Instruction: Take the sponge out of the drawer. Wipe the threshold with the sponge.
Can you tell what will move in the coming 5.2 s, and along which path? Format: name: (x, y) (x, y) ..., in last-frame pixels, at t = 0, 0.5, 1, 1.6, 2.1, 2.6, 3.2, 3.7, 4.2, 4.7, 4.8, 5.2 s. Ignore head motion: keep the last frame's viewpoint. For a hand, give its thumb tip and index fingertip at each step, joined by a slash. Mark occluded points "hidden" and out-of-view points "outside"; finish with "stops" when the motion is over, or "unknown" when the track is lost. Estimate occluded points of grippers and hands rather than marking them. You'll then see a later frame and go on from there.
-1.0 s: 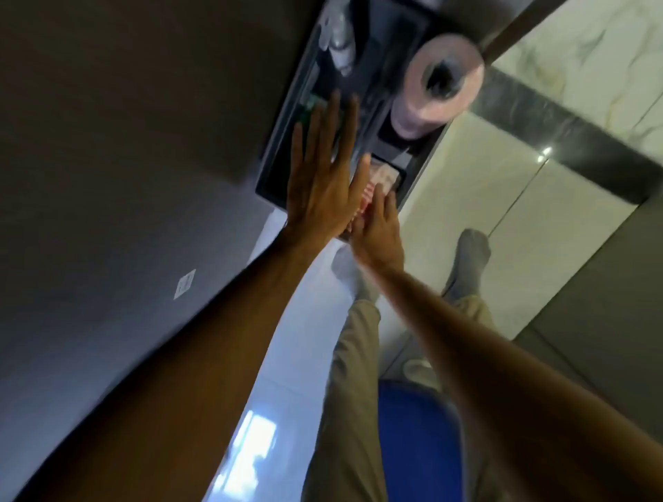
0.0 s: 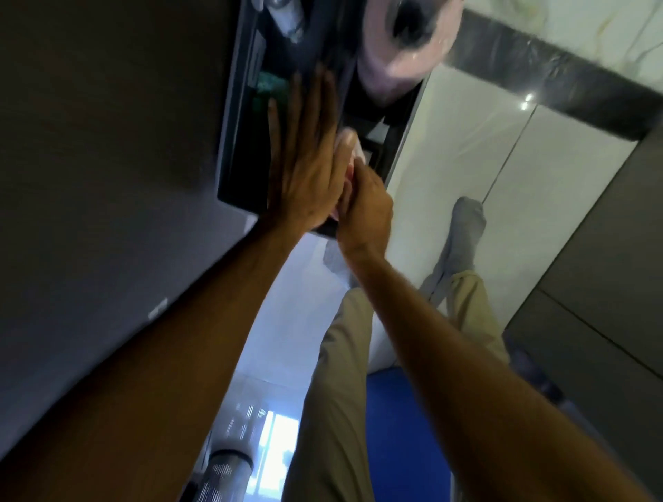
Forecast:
pink and white striped sponge: (349, 166) (591, 94) (617, 45) (477, 30) (481, 78) (486, 60) (507, 37) (520, 57) (545, 66) (577, 67) (554, 65) (585, 66)
left hand: (349, 134)/(322, 83) (509, 220)/(475, 165) (575, 136)/(544, 103) (454, 114)/(446, 86) (451, 115)/(440, 89) (449, 114)/(438, 86) (451, 114)/(443, 84) (450, 115)/(450, 87) (478, 126)/(481, 98) (490, 129)/(494, 99) stops
right hand: (341, 174)/(348, 163) (613, 109)/(604, 83) (625, 51)/(615, 42) (473, 54)/(482, 28) (470, 93)/(485, 64) (474, 76)/(486, 46) (490, 48)/(511, 16) (502, 68)/(526, 35) (526, 71)/(556, 46) (552, 70)/(587, 49) (532, 75)/(562, 48) (571, 74)/(601, 51)

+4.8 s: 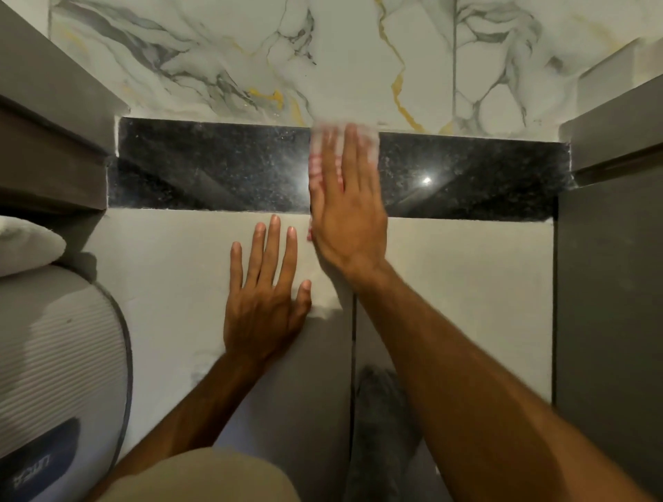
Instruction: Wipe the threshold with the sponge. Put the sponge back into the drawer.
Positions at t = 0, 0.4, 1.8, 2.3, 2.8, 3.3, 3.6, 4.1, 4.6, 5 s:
pink and white striped sponge: (344, 158) (392, 147) (417, 147) (255, 159) (228, 145) (204, 134) (227, 191) (285, 178) (306, 311) hidden
left hand: (303, 279)/(283, 232) (308, 282)/(289, 233) (300, 280)/(286, 232) (237, 300)/(216, 257) (203, 318)/(167, 276) (203, 318)/(169, 283) (204, 319)/(165, 283) (200, 318)/(164, 285) (189, 352)/(154, 290) unknown
right hand: (318, 183)/(338, 134) (377, 163)/(402, 120) (391, 155)/(422, 122) (253, 199)/(239, 143) (212, 174)/(222, 120) (173, 176)/(177, 121) (227, 227)/(208, 179) (285, 200)/(288, 151) (295, 330)/(311, 275) unknown

